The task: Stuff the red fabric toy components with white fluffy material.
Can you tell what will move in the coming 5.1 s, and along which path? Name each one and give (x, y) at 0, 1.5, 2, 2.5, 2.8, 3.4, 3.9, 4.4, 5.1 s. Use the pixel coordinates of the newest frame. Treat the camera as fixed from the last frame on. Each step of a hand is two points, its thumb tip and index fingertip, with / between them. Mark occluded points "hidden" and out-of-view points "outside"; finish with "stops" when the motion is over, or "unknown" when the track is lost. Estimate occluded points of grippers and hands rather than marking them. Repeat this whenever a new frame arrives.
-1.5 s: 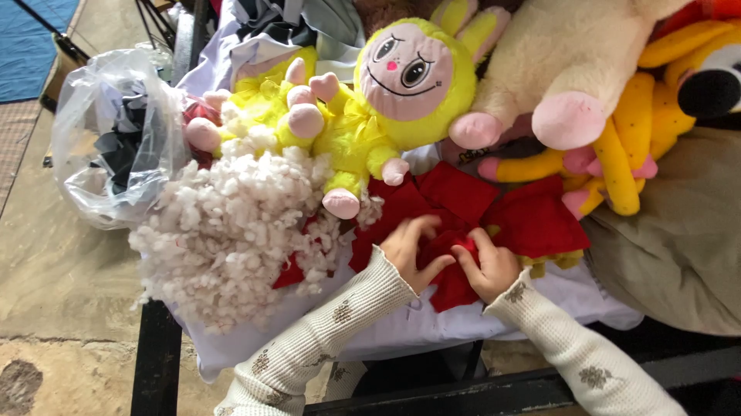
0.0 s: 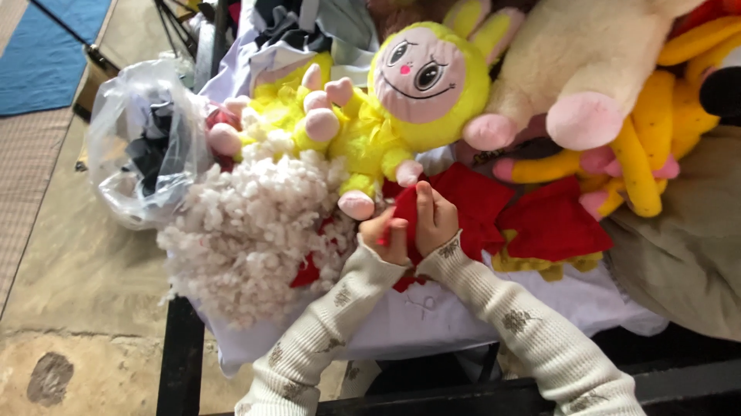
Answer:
red fabric toy pouch: (405, 215) (389, 223) (397, 221) (449, 245) (460, 242) (468, 217) (449, 248) (461, 237) (451, 233)
left hand: (414, 215)/(413, 208) (379, 215)/(396, 244) (378, 201)/(393, 227) (435, 231)/(439, 234) (447, 239)/(436, 249) (455, 233)/(444, 228) (444, 244)/(434, 246) (455, 240)/(450, 232) (448, 236)/(439, 229)
right hand: (423, 186)/(418, 214) (396, 206)/(399, 229) (417, 192)/(411, 210) (442, 247)/(451, 242) (458, 238)/(462, 244) (468, 223)/(479, 205) (458, 249)/(462, 231) (466, 243)/(472, 223) (466, 240)/(471, 219)

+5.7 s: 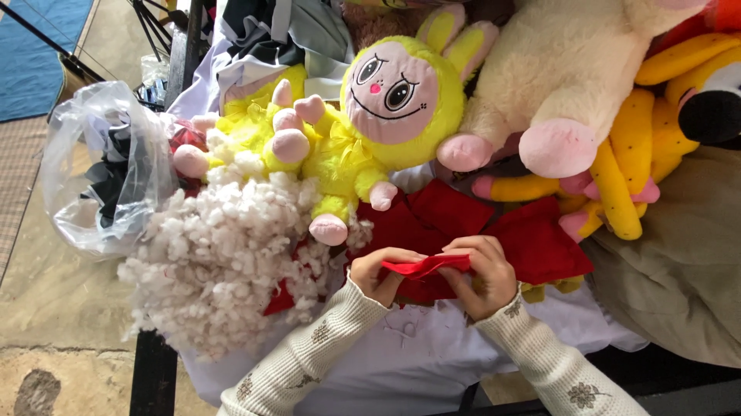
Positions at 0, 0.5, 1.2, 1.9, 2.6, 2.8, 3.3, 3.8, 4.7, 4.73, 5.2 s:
red fabric toy pouch: (427, 267) (425, 278) (427, 253) (434, 255) (436, 258) (436, 250) (440, 252) (441, 252) (431, 253) (430, 255) (437, 256)
left hand: (414, 263)/(419, 265) (430, 276)/(420, 275) (416, 261)/(401, 241) (424, 253)/(417, 249) (413, 249)/(423, 259) (439, 274)/(419, 235) (429, 262)/(419, 237) (427, 258)/(423, 250) (423, 259)/(416, 250) (426, 260)/(417, 250) (432, 265)/(428, 258)
right hand: (439, 267)/(441, 255) (439, 268)/(442, 268) (442, 269)/(438, 253) (442, 255)/(444, 245) (447, 260)/(454, 253) (430, 271)/(446, 251) (442, 261)/(446, 250) (433, 272)/(443, 257) (432, 276)/(439, 260) (435, 273)/(441, 259) (439, 267)/(452, 271)

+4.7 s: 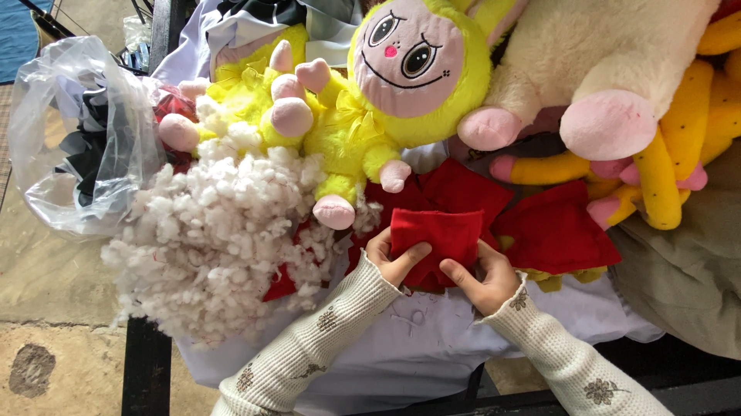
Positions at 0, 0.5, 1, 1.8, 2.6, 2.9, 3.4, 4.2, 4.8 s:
red fabric toy pouch: (435, 243) (442, 244) (440, 246) (304, 244) (402, 230) (419, 235) (414, 226) (409, 220) (409, 220)
white stuffing tuft: hidden hidden hidden hidden (475, 204) (505, 198) (474, 206) (441, 244) (435, 252)
left hand: (431, 248)/(421, 237) (437, 253)/(433, 246) (438, 255)/(433, 243) (271, 234)/(301, 228) (375, 213)/(370, 196) (413, 226)/(402, 200) (417, 231)/(390, 183) (428, 251)/(427, 243) (431, 253)/(433, 237)
right hand: (439, 262)/(446, 247) (444, 256)/(458, 260) (446, 252)/(457, 261) (420, 274)/(407, 247) (475, 216)/(486, 205) (516, 207)/(520, 196) (482, 218)/(492, 192) (453, 245)/(458, 228) (439, 260)/(435, 246)

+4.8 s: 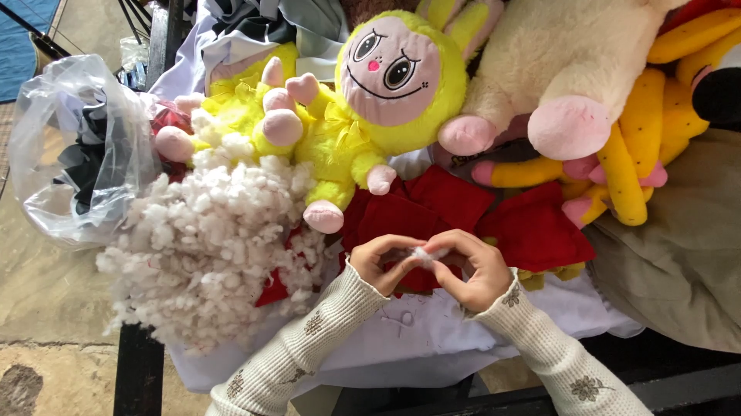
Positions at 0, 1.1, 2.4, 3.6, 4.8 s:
red fabric toy pouch: (398, 223) (398, 223) (398, 223) (398, 223) (426, 239)
white stuffing tuft: (426, 255) (429, 241) (485, 208) (505, 199) hidden
small wisp of white stuffing: hidden hidden (435, 250) (449, 275) hidden
left hand: (422, 256)/(424, 241) (420, 250)/(418, 248) (426, 253)/(425, 245) (413, 239)/(385, 195) (437, 285)/(416, 230)
right hand: (430, 263)/(425, 249) (449, 240)/(447, 231) (491, 212)/(503, 201) (519, 202)/(528, 200) (454, 232)/(462, 241)

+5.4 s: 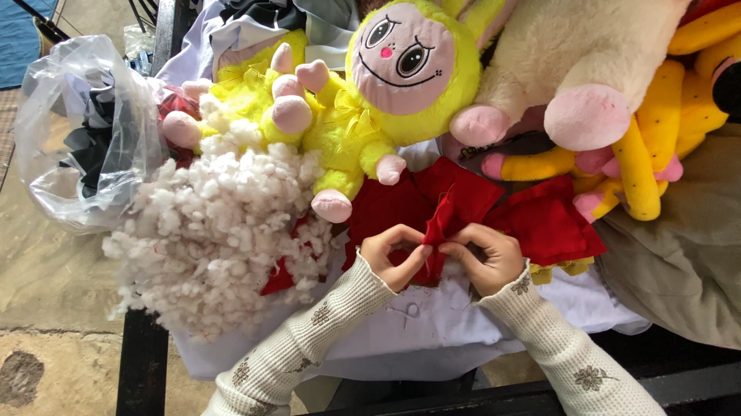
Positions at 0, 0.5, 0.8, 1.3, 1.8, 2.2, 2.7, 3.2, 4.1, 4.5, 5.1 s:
red fabric toy pouch: (440, 225) (435, 216) (418, 219) (412, 231) (407, 232) (406, 222) (392, 217) (407, 225) (412, 229) (407, 223) (408, 235)
left hand: (430, 247)/(430, 239) (424, 239)/(424, 230) (426, 255)/(421, 247) (442, 262)/(435, 262) (430, 255)/(429, 258) (413, 221)/(410, 202) (403, 221)/(397, 210) (414, 219)/(410, 228) (424, 242)/(415, 235) (413, 218)/(414, 223) (434, 246)/(415, 237)
right hand: (440, 241)/(443, 247) (439, 272)/(455, 255) (436, 255)/(441, 250) (448, 248)/(451, 250) (433, 263)/(419, 239) (433, 257)/(433, 258) (436, 266)/(433, 223) (431, 271)/(431, 254) (418, 276)/(424, 265) (431, 259)/(430, 244) (419, 281)/(419, 271)

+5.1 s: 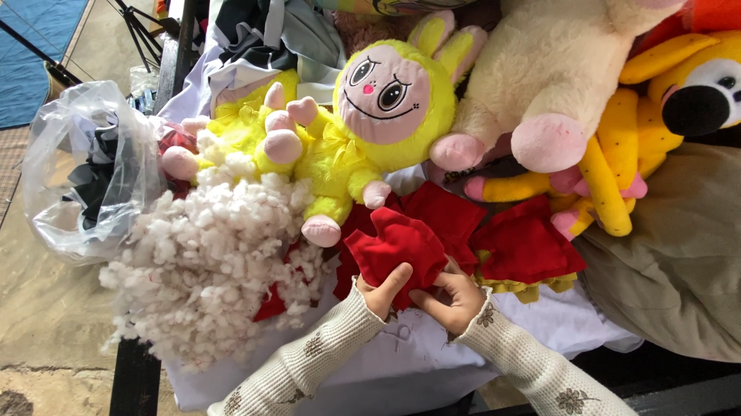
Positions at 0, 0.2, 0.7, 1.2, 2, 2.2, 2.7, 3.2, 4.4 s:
red fabric toy pouch: (397, 253) (396, 253) (395, 239) (399, 247) (398, 230) (406, 233) (416, 238) (405, 243) (405, 246)
small wisp of white stuffing: hidden hidden hidden hidden (443, 289) (452, 264) (448, 266) hidden hidden
left hand: (422, 264)/(406, 255) (423, 264)/(407, 258) (416, 255)/(402, 244) (426, 265)/(407, 244) (407, 261)/(370, 221) (406, 253)/(378, 221) (406, 256)/(414, 247) (416, 260)/(414, 237) (417, 264)/(413, 241)
right hand: (410, 298)/(410, 289) (411, 293)/(410, 284) (426, 268)/(428, 258) (419, 270)/(424, 264) (451, 284)/(449, 280) (462, 261)/(449, 254) (462, 266)/(457, 253) (460, 271)/(452, 264) (460, 271)/(444, 264)

